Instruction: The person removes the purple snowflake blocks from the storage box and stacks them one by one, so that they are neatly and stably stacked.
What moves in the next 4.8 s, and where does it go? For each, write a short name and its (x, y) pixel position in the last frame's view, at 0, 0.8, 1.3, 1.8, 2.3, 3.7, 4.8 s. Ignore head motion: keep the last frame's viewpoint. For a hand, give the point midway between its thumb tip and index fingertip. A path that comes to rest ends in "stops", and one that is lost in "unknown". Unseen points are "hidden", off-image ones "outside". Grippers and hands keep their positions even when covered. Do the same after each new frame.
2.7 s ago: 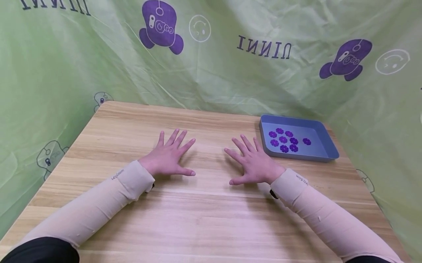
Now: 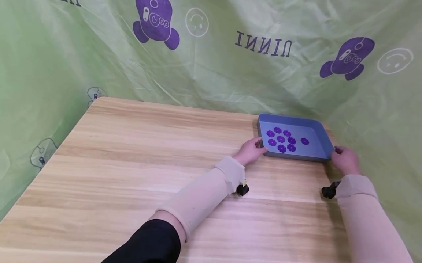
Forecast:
blue plastic tray: (295, 138) (284, 140) (268, 144) (253, 144) (237, 145) (213, 152) (209, 156)
purple snowflake block: (305, 141) (293, 144) (278, 147) (264, 147) (250, 148) (229, 155) (226, 157)
purple snowflake block: (291, 140) (279, 143) (264, 147) (249, 147) (235, 148) (213, 155) (209, 159)
purple snowflake block: (287, 133) (275, 135) (260, 139) (246, 139) (232, 140) (211, 146) (207, 149)
left hand: (265, 142) (249, 146) (231, 149) (213, 151) (197, 152) (174, 160) (176, 153)

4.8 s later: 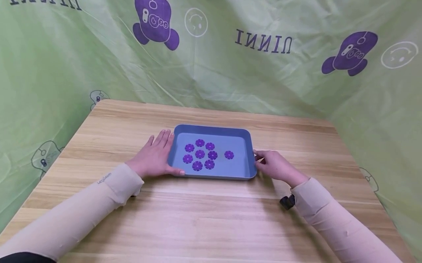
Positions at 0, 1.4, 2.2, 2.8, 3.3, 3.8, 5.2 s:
purple snowflake block: (229, 155) (229, 155) (229, 155) (227, 158) (228, 159) (239, 148) (271, 157)
right hand: (255, 157) (250, 149) (229, 158) (228, 160) (231, 156) (243, 147) (276, 156)

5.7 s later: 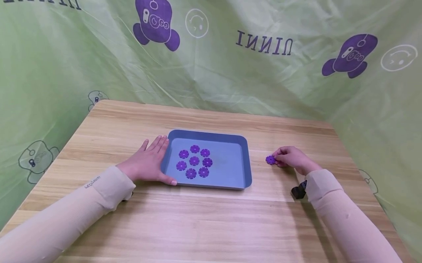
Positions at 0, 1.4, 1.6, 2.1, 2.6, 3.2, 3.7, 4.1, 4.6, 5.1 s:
purple snowflake block: (207, 162) (207, 162) (207, 162) (207, 162) (207, 162) (207, 162) (206, 162) (207, 162) (208, 158) (216, 151)
right hand: (275, 158) (274, 156) (268, 152) (247, 144) (224, 145) (210, 156) (208, 163) (209, 163) (211, 161) (217, 149)

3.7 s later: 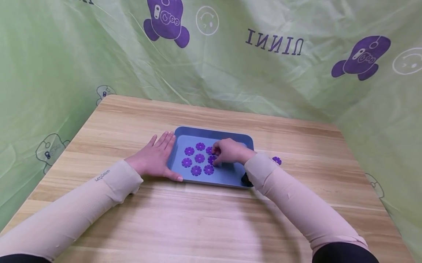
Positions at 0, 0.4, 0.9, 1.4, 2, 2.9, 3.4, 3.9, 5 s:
purple snowflake block: (212, 160) (213, 160) (215, 156) (222, 149) (230, 145) (250, 142) (266, 146) (277, 157) (277, 160)
right hand: (213, 160) (215, 161) (216, 159) (224, 148) (233, 144) (255, 139) (269, 145) (280, 154) (279, 158)

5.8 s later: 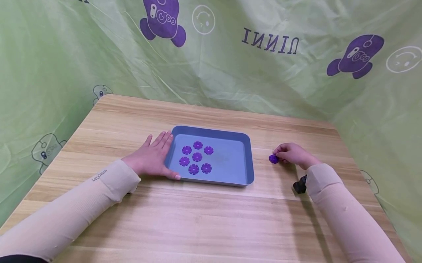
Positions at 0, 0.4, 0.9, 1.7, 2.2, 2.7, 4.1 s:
purple snowflake block: (208, 150) (208, 150) (208, 150) (208, 150) (208, 150) (209, 150) (217, 147)
right hand: (276, 155) (273, 150) (251, 138) (220, 141) (209, 148) (208, 151) (218, 144)

